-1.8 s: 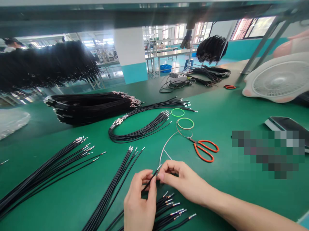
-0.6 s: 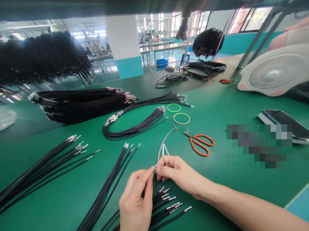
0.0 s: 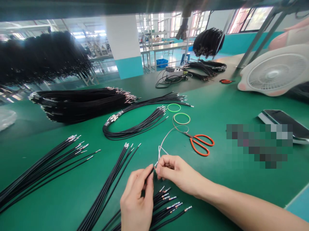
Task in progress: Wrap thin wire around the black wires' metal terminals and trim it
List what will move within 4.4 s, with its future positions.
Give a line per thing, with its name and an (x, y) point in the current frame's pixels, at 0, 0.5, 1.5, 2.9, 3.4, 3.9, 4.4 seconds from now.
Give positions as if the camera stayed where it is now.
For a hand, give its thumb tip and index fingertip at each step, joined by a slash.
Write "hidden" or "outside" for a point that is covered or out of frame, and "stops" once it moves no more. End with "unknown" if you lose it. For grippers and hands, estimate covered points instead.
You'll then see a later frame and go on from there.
black wire with metal terminal: (147, 178) (148, 178) (148, 175) (149, 174) (150, 174) (151, 174) (155, 183)
left hand: (151, 176)/(155, 165) (151, 177)/(156, 167) (153, 170)/(153, 167) (149, 170)/(149, 167) (152, 169)/(151, 170) (152, 171)/(152, 174) (148, 186)/(157, 182)
right hand: (158, 170)/(158, 174) (158, 170)/(159, 174) (155, 169)/(157, 176) (153, 169)/(157, 177) (154, 170)/(156, 176) (157, 165)/(156, 171) (155, 169)/(162, 186)

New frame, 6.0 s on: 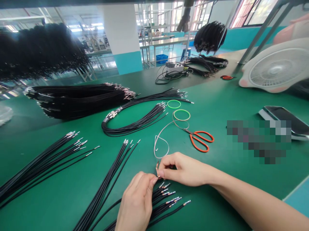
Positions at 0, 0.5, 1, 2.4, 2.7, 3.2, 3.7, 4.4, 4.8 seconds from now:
orange-handled scissors: (197, 139) (197, 139) (209, 145) (200, 166) stops
black wire with metal terminal: (156, 180) (157, 177) (160, 180) (157, 181) (151, 185) (160, 179) (149, 174) (150, 175) (147, 175)
thin looped wire: (159, 136) (167, 134) stops
left hand: (152, 179)/(158, 182) (156, 174)/(159, 177) (161, 177)/(162, 180) (157, 178)/(158, 181) (155, 181)/(153, 177) (154, 182)/(162, 175) (151, 175)/(153, 170) (151, 170)/(152, 173) (151, 175)/(151, 167)
right hand: (158, 172)/(161, 180) (181, 144)/(177, 145) (212, 148)/(201, 139) (169, 170)/(151, 165) (160, 176)/(156, 175) (160, 174)/(160, 177) (158, 179)/(162, 180) (156, 177)/(161, 182) (157, 172)/(164, 178)

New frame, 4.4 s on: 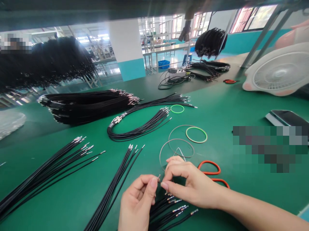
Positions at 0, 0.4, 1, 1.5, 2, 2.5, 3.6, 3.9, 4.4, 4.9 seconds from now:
black wire with metal terminal: (156, 181) (153, 181) (154, 177) (154, 178) (156, 178) (155, 178) (162, 186) (166, 190) (169, 192) (168, 192)
left hand: (157, 176)/(158, 179) (157, 181)/(157, 172) (157, 177)/(155, 173) (160, 177)/(156, 174) (158, 178)/(157, 175) (157, 175)/(157, 176) (159, 188)/(164, 188) (159, 192)/(168, 189) (160, 197)/(169, 191) (162, 195)/(169, 192)
right hand: (162, 184)/(168, 189) (163, 178)/(170, 185) (161, 176)/(168, 184) (161, 177)/(167, 185) (162, 175)/(167, 182) (162, 175)/(167, 183) (169, 164)/(168, 171) (165, 179)/(173, 191) (165, 185)/(172, 188) (165, 184)/(172, 188)

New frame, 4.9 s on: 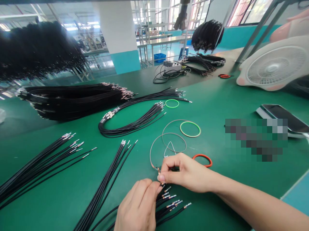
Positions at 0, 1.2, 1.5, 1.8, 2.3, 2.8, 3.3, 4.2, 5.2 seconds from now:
orange-handled scissors: (202, 162) (202, 162) (202, 162) (202, 162) (199, 173) (197, 179) (189, 181) (186, 179) (194, 193)
black wire with metal terminal: (160, 187) (162, 186) (161, 185) (161, 185) (160, 178) (162, 181) (162, 183) (162, 182) (161, 186)
left hand: (155, 190)/(161, 186) (157, 190)/(163, 186) (157, 189)/(163, 186) (157, 190)/(164, 186) (160, 178)/(162, 177) (164, 179)/(167, 181) (165, 181)/(167, 181) (163, 183)/(166, 182) (161, 185)/(163, 191)
right hand: (156, 179)/(165, 182) (159, 179)/(165, 184) (160, 179)/(164, 183) (162, 183)/(164, 183) (194, 164)/(188, 164) (200, 179)/(182, 170) (181, 189)/(183, 175) (183, 175)/(182, 173) (172, 179)/(170, 176)

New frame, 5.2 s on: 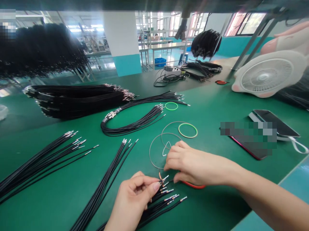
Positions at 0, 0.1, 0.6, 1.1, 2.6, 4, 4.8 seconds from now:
orange-handled scissors: (190, 184) (196, 163) stops
black wire with metal terminal: (160, 183) (159, 189) (158, 196) hidden hidden hidden hidden
black wire with metal terminal: hidden hidden hidden (121, 168) (143, 168) (151, 172) (153, 172)
left hand: (160, 182)/(162, 188) (161, 187)/(164, 198) (157, 195)/(159, 209) (116, 170)/(116, 171) (146, 168)/(147, 165) (154, 169)/(157, 167) (155, 171)/(156, 165)
right hand: (170, 177)/(168, 174) (167, 163)/(164, 164) (159, 181)/(155, 185) (154, 162)/(154, 166) (158, 163)/(155, 167) (159, 168)/(166, 174) (162, 169)/(166, 172)

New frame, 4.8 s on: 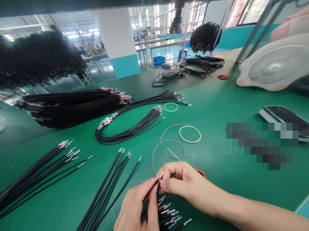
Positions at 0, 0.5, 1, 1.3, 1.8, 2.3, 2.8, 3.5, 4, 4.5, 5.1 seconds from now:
black wire with metal terminal: (152, 188) (158, 182) (159, 181) (155, 184) (153, 182) (151, 178) (148, 176) (150, 179) (150, 180) (151, 177) (152, 180)
left hand: (154, 186)/(154, 179) (153, 189)/(160, 181) (151, 190)/(159, 180) (154, 187)/(157, 175) (155, 180)/(155, 178) (154, 178)/(152, 174) (151, 174)/(151, 177) (150, 176)/(153, 186) (153, 177)/(155, 185) (153, 176)/(151, 174) (152, 175)/(155, 184)
right hand: (161, 185)/(165, 188) (162, 186)/(167, 190) (161, 184)/(167, 188) (159, 185)/(165, 189) (156, 179)/(159, 186) (157, 175)/(160, 185) (157, 178)/(162, 189) (158, 177)/(163, 188) (159, 178)/(163, 189) (159, 177)/(165, 189) (159, 180)/(168, 190)

